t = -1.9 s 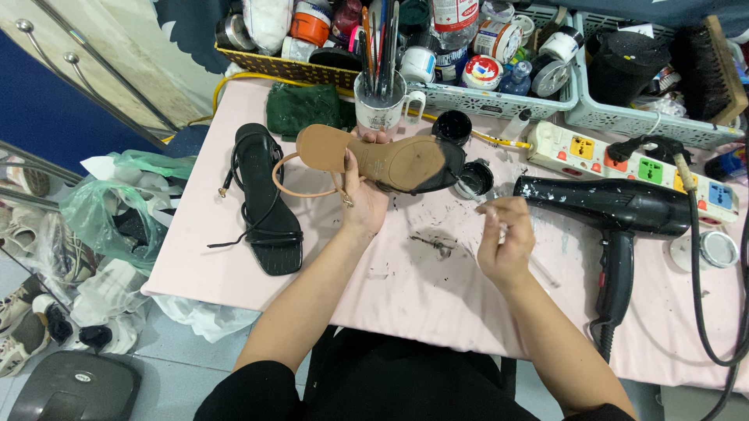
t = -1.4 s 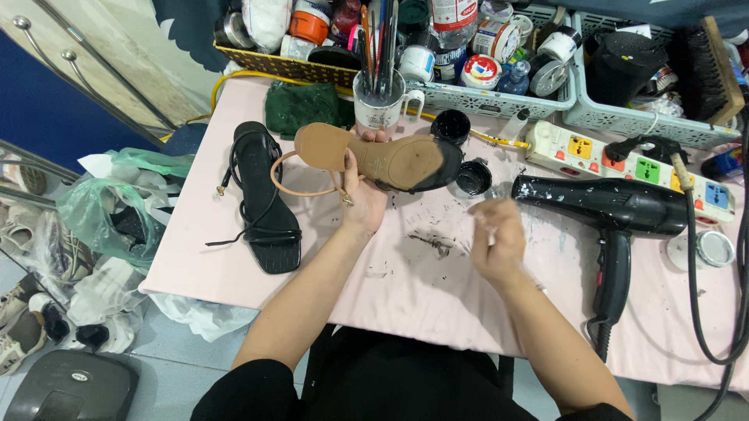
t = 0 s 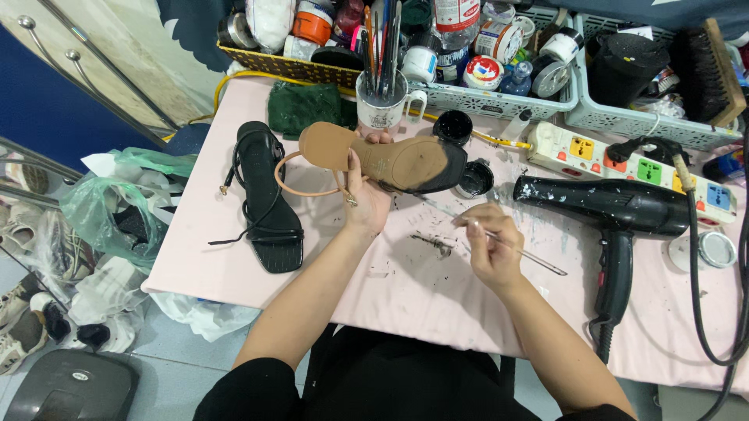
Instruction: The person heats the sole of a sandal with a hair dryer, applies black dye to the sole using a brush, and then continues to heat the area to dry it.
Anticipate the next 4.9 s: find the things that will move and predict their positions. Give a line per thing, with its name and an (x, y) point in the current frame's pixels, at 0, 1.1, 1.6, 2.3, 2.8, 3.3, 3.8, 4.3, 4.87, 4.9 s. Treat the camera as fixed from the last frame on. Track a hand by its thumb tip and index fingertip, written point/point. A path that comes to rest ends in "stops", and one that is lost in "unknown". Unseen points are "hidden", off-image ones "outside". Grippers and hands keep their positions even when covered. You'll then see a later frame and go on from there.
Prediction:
thin paintbrush: (489, 234) (516, 227) (563, 220) (529, 187) (559, 207) (509, 249) (499, 250) (485, 259) (495, 255) (497, 250)
left hand: (349, 151)/(359, 132) (357, 152)/(377, 137) (354, 149)/(362, 133) (360, 139)/(375, 131) (362, 141)/(383, 132) (362, 138)/(384, 136) (350, 135)/(370, 132) stops
right hand: (477, 218)/(480, 221) (490, 206)/(494, 217) (552, 199)/(553, 206) (516, 178)/(525, 188) (561, 187)/(563, 200) (483, 223)/(491, 238) (474, 227)/(489, 239) (460, 232)/(477, 247) (463, 231)/(475, 241) (467, 227)/(476, 237)

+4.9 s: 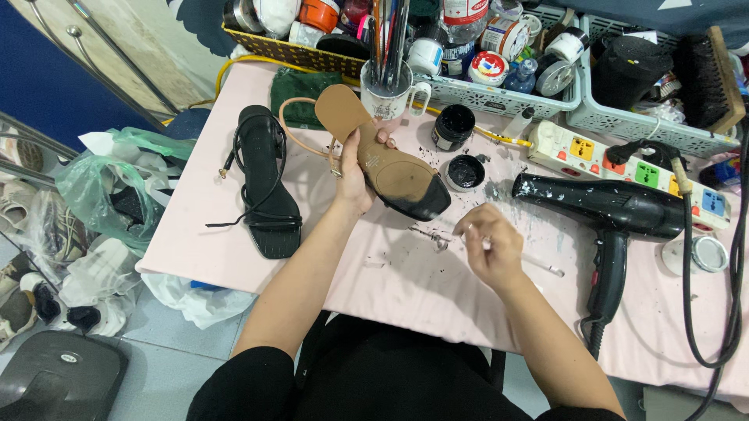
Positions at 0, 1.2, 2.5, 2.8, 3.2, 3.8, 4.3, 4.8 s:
thin paintbrush: (494, 244) (477, 258) (496, 237) (503, 234) (507, 228) (516, 232) (512, 236) (522, 242)
right hand: (465, 221)/(474, 230) (453, 230)/(467, 245) (480, 217)/(482, 222) (483, 211)/(491, 220) (491, 211)/(496, 216) (491, 208)/(501, 222) (492, 211)/(502, 226) (502, 215)/(510, 227)

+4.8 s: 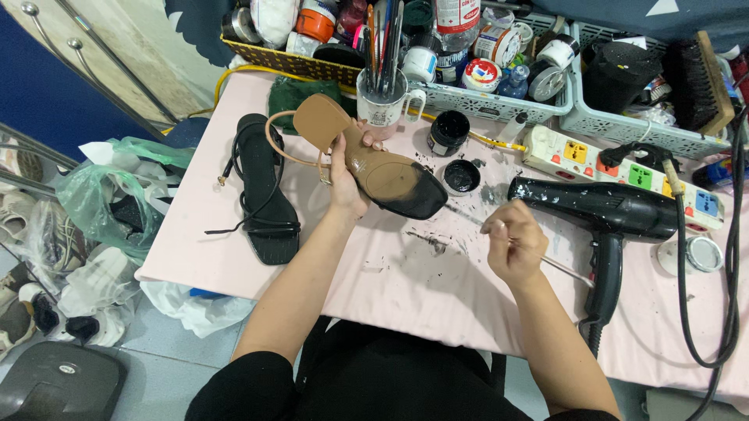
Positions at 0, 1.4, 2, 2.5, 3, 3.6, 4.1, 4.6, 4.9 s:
tan block-heel sandal: (365, 158) (382, 165) stops
thin paintbrush: (515, 243) (544, 201) (456, 255) (460, 255) (461, 252) (451, 250) (451, 252) (461, 247) (471, 249)
left hand: (340, 134)/(360, 128) (363, 136)/(390, 133) (369, 135)/(382, 133) (370, 135)/(381, 132) (369, 134)/(381, 132) (371, 135)/(381, 131) (368, 136)/(376, 130) (373, 136)/(382, 132) (373, 138)/(384, 134)
right hand: (495, 217)/(503, 228) (533, 182)/(534, 192) (435, 233)/(452, 245) (436, 234)/(451, 244) (433, 232)/(449, 242) (428, 231)/(444, 239) (431, 232)/(447, 242) (440, 229)/(455, 239) (448, 223)/(464, 235)

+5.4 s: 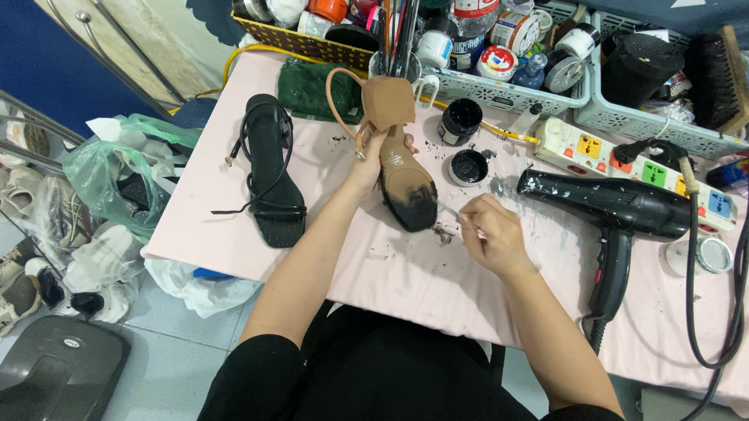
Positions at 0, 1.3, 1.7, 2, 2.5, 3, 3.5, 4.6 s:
thin paintbrush: (485, 237) (523, 175) (553, 192) (538, 214) (479, 241) (487, 229) (476, 250) (528, 234)
left hand: (387, 123)/(397, 119) (399, 136)/(405, 134) (404, 139)/(412, 138) (402, 134)/(411, 131) (401, 131)/(404, 118) (401, 132)/(405, 120) (392, 132)/(398, 126) (381, 131)/(393, 126)
right hand: (465, 215)/(476, 224) (510, 160)/(518, 171) (538, 170)/(542, 181) (532, 200)/(538, 208) (459, 227)/(471, 233) (466, 210)/(475, 220) (456, 224)/(468, 240) (509, 205)/(515, 216)

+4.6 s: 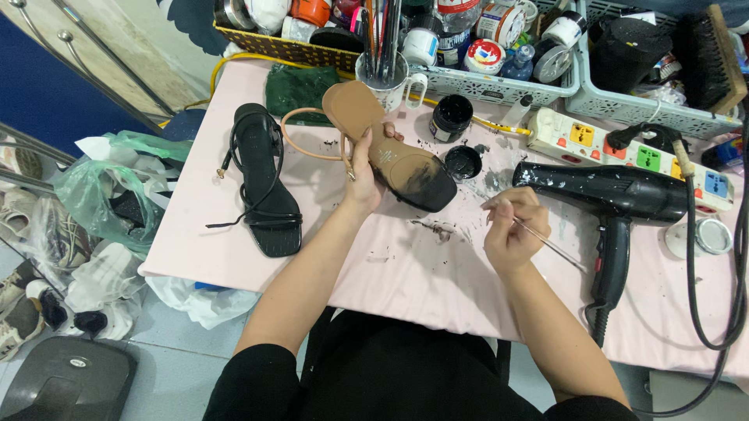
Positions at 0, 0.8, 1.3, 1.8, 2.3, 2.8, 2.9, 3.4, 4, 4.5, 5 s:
tan block-heel sandal: (385, 150) (386, 150) (383, 150) (379, 148) (375, 146) (371, 144) (370, 144) (378, 146) stops
thin paintbrush: (522, 227) (511, 235) (526, 230) (522, 221) (553, 215) (517, 173) (515, 172) (558, 193) (482, 215) (478, 219) (472, 237)
small shallow cup of black dye: (462, 163) (462, 163) (462, 163) (462, 163) (462, 163) (487, 142) stops
left hand: (369, 131)/(382, 125) (364, 129)/(377, 127) (358, 127)/(373, 123) (353, 125)/(371, 123) (349, 124)/(360, 107) (343, 121)/(354, 99) (343, 120)/(355, 99) (364, 126)/(380, 121) (364, 121)/(374, 117) stops
right hand: (502, 198)/(508, 209) (481, 207)/(488, 218) (503, 202)/(512, 213) (502, 197)/(513, 212) (540, 189)/(544, 197) (503, 165)/(511, 164) (506, 164)/(515, 167) (538, 172)/(543, 186) (464, 206)/(479, 211) (465, 206)/(482, 216) (453, 220)/(460, 224)

